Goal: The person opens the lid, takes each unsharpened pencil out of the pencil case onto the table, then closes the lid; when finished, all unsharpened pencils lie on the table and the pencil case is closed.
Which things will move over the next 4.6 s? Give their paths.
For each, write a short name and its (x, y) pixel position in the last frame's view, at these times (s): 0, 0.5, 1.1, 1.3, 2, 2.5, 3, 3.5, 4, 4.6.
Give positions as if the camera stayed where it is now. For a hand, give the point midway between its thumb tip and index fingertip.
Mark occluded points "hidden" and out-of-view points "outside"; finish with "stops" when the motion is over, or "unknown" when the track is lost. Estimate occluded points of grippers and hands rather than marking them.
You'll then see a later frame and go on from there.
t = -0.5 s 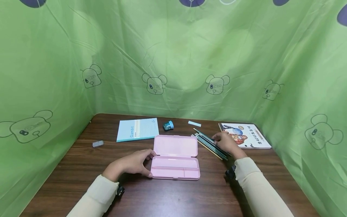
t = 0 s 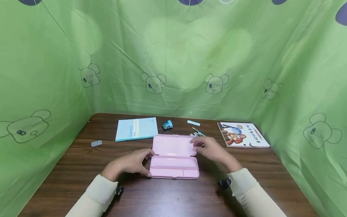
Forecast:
dark unsharpened pencil: hidden hidden (174, 166) (174, 165) (204, 137) (203, 144) (202, 145) (202, 146) hidden hidden
right hand: (192, 148) (182, 167) (180, 168) (180, 167) (205, 138) (206, 148) (205, 148) (205, 148) (196, 142) (198, 146)

